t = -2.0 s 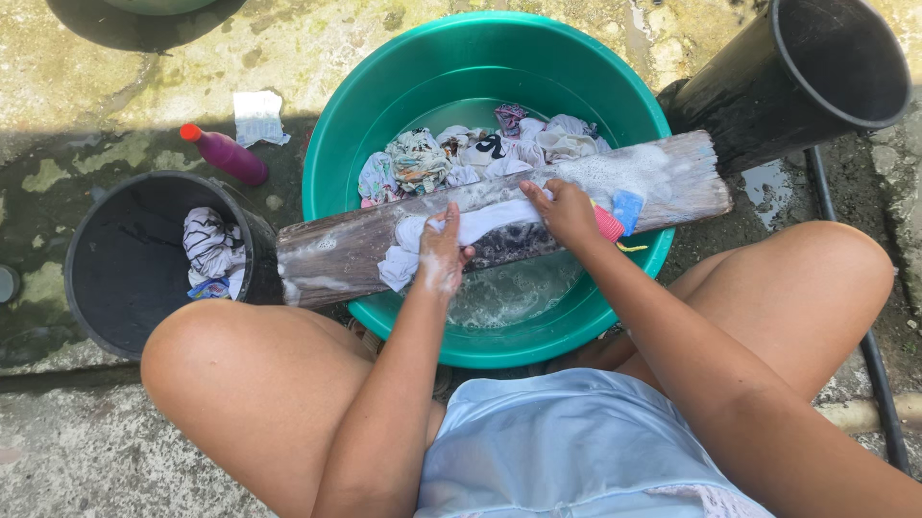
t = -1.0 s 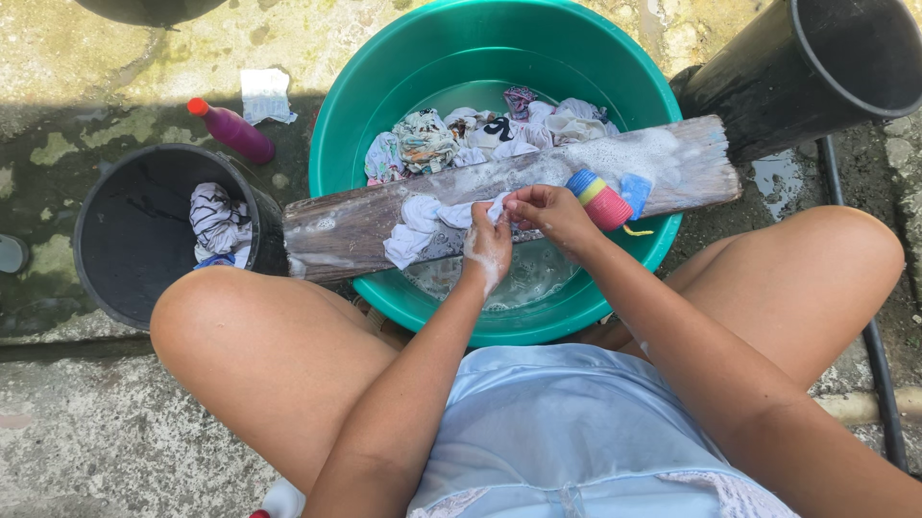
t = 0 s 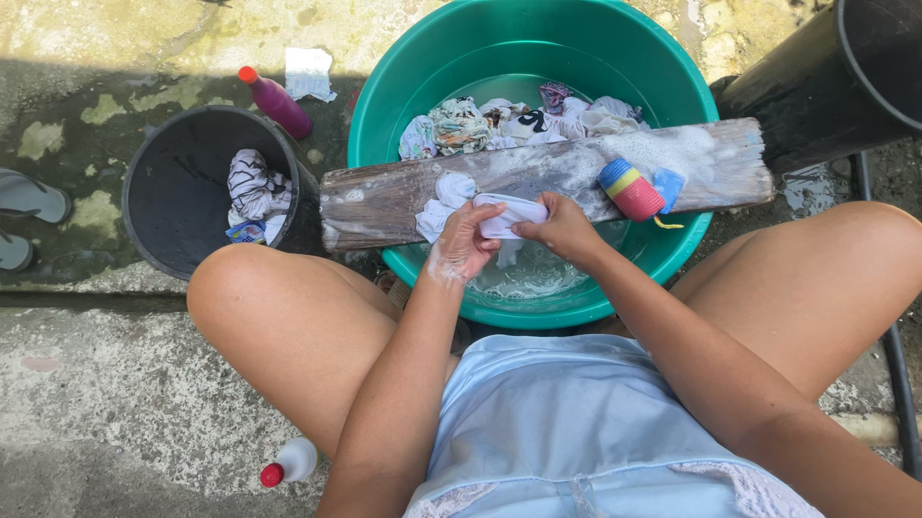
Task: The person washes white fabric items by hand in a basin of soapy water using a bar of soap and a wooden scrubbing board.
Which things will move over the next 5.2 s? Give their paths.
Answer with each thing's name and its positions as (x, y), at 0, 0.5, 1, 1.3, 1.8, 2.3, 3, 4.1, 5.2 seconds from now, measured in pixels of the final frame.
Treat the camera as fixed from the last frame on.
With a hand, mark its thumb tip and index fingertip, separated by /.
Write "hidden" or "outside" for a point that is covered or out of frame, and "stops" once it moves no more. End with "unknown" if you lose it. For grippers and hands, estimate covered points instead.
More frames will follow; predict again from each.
white sock: (509, 217) (496, 216) (516, 237) (518, 223) (516, 201) (519, 188) (489, 211) (519, 214) (541, 162)
red, yellow and blue striped scrubbing sponge: (631, 190) (631, 190) (631, 190) (631, 190) (631, 190) (631, 190) (685, 141) (705, 138) (705, 138)
left hand: (499, 209)/(490, 201) (459, 204)/(471, 203) (488, 204)/(511, 223) (492, 192)/(501, 192) (507, 212)/(498, 207) (507, 176)/(517, 177) (496, 200)/(498, 186) (547, 197)/(552, 208) (492, 164)/(501, 169)
right hand: (515, 229)/(530, 221) (510, 203)/(504, 203) (540, 182)/(531, 205) (525, 197)/(513, 215) (507, 205)/(521, 201) (511, 217)/(513, 209) (626, 167)/(640, 132) (533, 203)/(520, 201) (564, 126)/(568, 148)

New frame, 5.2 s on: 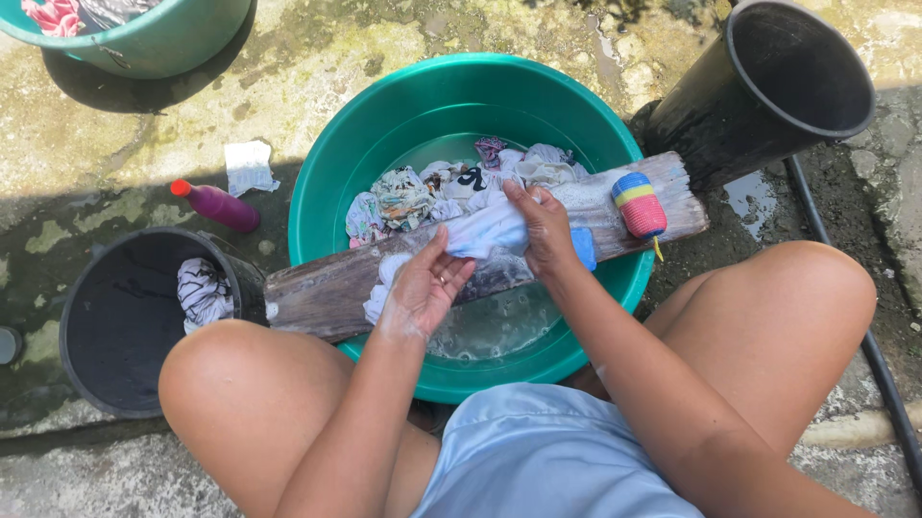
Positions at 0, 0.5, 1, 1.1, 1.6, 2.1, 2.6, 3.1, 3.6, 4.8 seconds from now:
white sock: (487, 230) (452, 260) (430, 280) (465, 288) (469, 258) (437, 273) (488, 221) (484, 243) (470, 252) (469, 259)
red, yellow and blue striped scrubbing sponge: (638, 204) (638, 204) (638, 204) (638, 204) (638, 204) (638, 204) (638, 204) (627, 183) (487, 208) (503, 211)
left hand: (439, 237)/(450, 239) (449, 228)/(472, 230) (427, 238)/(456, 235) (442, 244)/(468, 244) (443, 223)/(454, 227) (460, 242)/(474, 232) (420, 225)/(429, 215) (452, 260)/(453, 264) (443, 282)/(450, 279) (453, 276)/(441, 264)
right hand: (502, 194)/(510, 214) (436, 237)/(443, 244) (415, 252)/(423, 248) (426, 229)/(431, 243) (470, 230)/(492, 234) (414, 281)/(428, 286) (559, 200)/(564, 203) (613, 199)/(636, 155) (491, 231)/(481, 204) (506, 236)/(495, 202)

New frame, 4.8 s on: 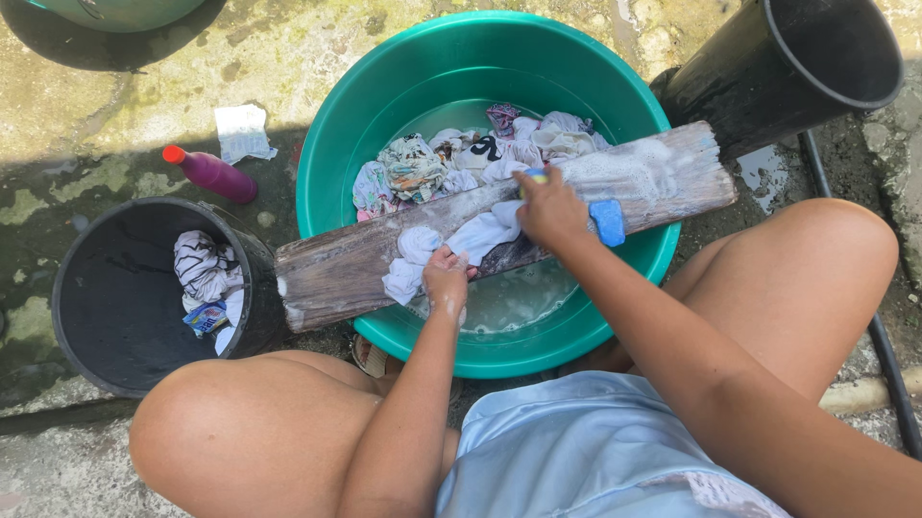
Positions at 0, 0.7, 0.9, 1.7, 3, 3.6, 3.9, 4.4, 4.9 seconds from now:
white sock: (484, 232) (476, 232) (497, 204) (497, 204) (488, 226) (490, 223) (504, 204) (517, 196) (510, 201)
red, yellow and blue striped scrubbing sponge: (536, 181) (505, 187) (454, 256) (458, 258) (553, 167) (546, 158) (494, 256) (465, 240) (467, 245)
left hand: (468, 250)/(454, 237) (466, 279)/(434, 256) (466, 276)/(442, 251) (471, 281)/(446, 256) (450, 284)/(444, 259) (453, 289)/(453, 264) (452, 293)/(453, 267) (454, 292)/(453, 269) (448, 241)/(441, 246)
right hand: (526, 208)/(514, 173) (509, 200)/(497, 169) (469, 281)/(440, 252) (473, 274)/(455, 247) (531, 190)/(568, 132) (526, 175)/(542, 127) (491, 275)/(473, 237) (460, 261)/(450, 222) (466, 266)/(459, 232)

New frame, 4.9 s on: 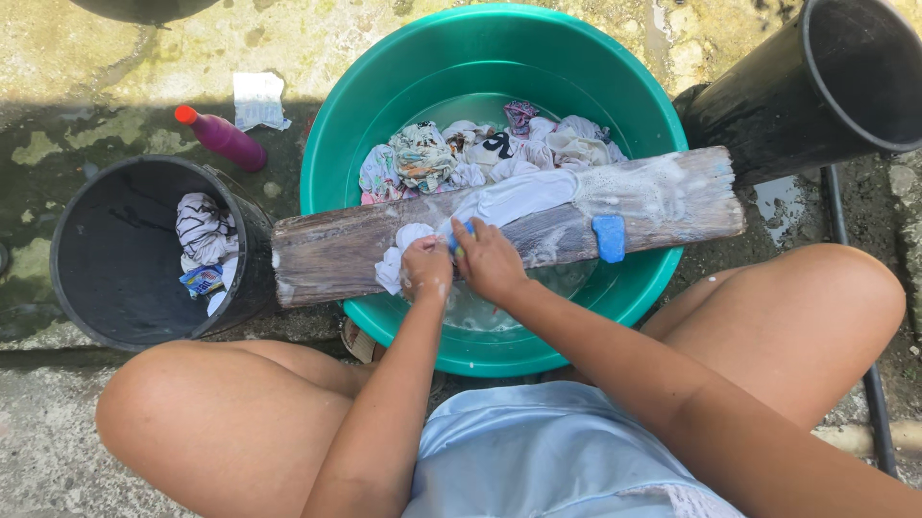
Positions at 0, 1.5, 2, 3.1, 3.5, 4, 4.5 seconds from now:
white sock: (513, 199) (485, 229) (508, 215) (517, 201) (523, 194) (512, 220) (495, 219)
red, yellow and blue striped scrubbing sponge: (462, 239) (494, 196) (588, 151) (469, 238) (470, 219) (638, 159) (651, 182)
left hand: (446, 232)/(439, 236) (466, 261)/(460, 262) (445, 248)/(453, 253) (445, 236)/(448, 236) (444, 233)/(448, 236) (466, 233)/(468, 245) (448, 220)/(464, 238)
right hand: (462, 259)/(458, 224) (494, 221)/(485, 182) (565, 170)/(581, 126) (470, 262)/(461, 227) (473, 243)/(466, 207) (626, 180)/(628, 143) (543, 198)/(548, 195)

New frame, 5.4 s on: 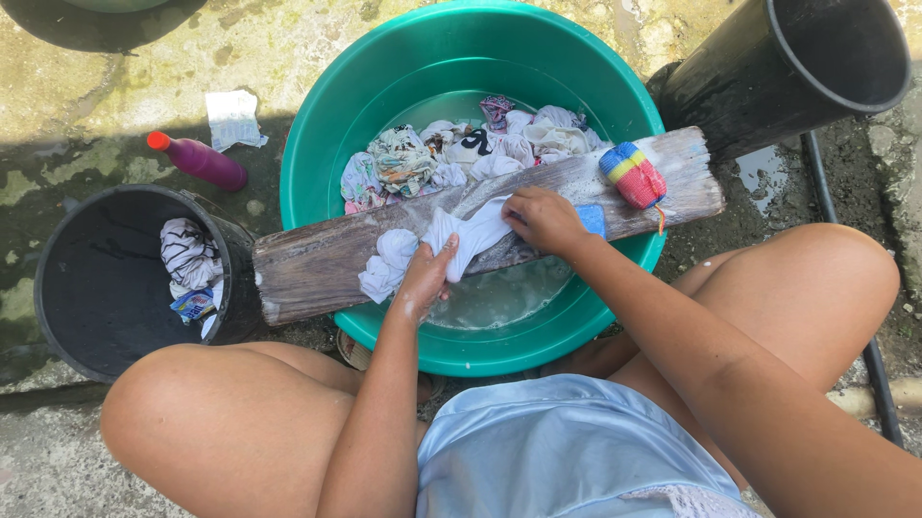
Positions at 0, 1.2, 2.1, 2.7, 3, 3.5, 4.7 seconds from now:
white sock: (471, 232) (499, 217) (495, 214) (485, 216) (497, 216) (488, 229) (474, 218)
red, yellow and blue striped scrubbing sponge: (632, 176) (620, 153) (570, 149) (573, 159) (469, 221) (549, 192) (421, 253)
left hand: (455, 235)/(450, 253) (445, 253)/(434, 248) (433, 253)/(427, 254) (439, 239)/(430, 240) (437, 258)/(435, 260) (434, 251)/(432, 263) (396, 248)/(393, 258)
right hand: (509, 219)/(508, 215) (599, 169)/(637, 123) (562, 161)/(573, 132) (564, 180)/(579, 137) (475, 246)/(462, 210) (538, 208)/(542, 179) (419, 279)/(414, 243)

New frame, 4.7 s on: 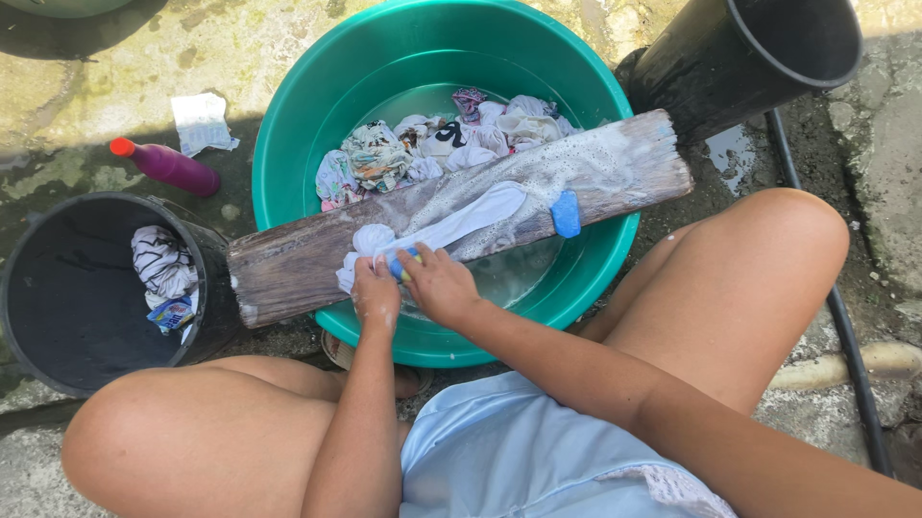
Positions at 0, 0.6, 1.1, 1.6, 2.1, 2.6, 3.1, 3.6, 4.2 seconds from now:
white sock: (458, 223) (458, 235) (455, 230) (445, 242) (462, 232) (459, 256) (468, 263) stops
red, yellow and blue striped scrubbing sponge: (406, 262) (518, 190) (512, 161) (477, 182) (573, 161) (606, 176) stops
left hand: (382, 258)/(379, 267) (413, 261)/(395, 248) (402, 264)/(398, 261) (408, 266)/(401, 262) (411, 268)/(413, 246) (443, 270)/(426, 253) (447, 267)/(447, 254) (461, 277)/(451, 263) (452, 267)/(442, 258)
right hand: (406, 287)/(399, 252) (506, 208)/(526, 170) (506, 176)/(512, 148) (475, 192)/(488, 162) (567, 172)/(580, 134) (473, 237)/(475, 241) (484, 251)/(468, 252) (474, 260)/(482, 251) (478, 262)/(468, 255)

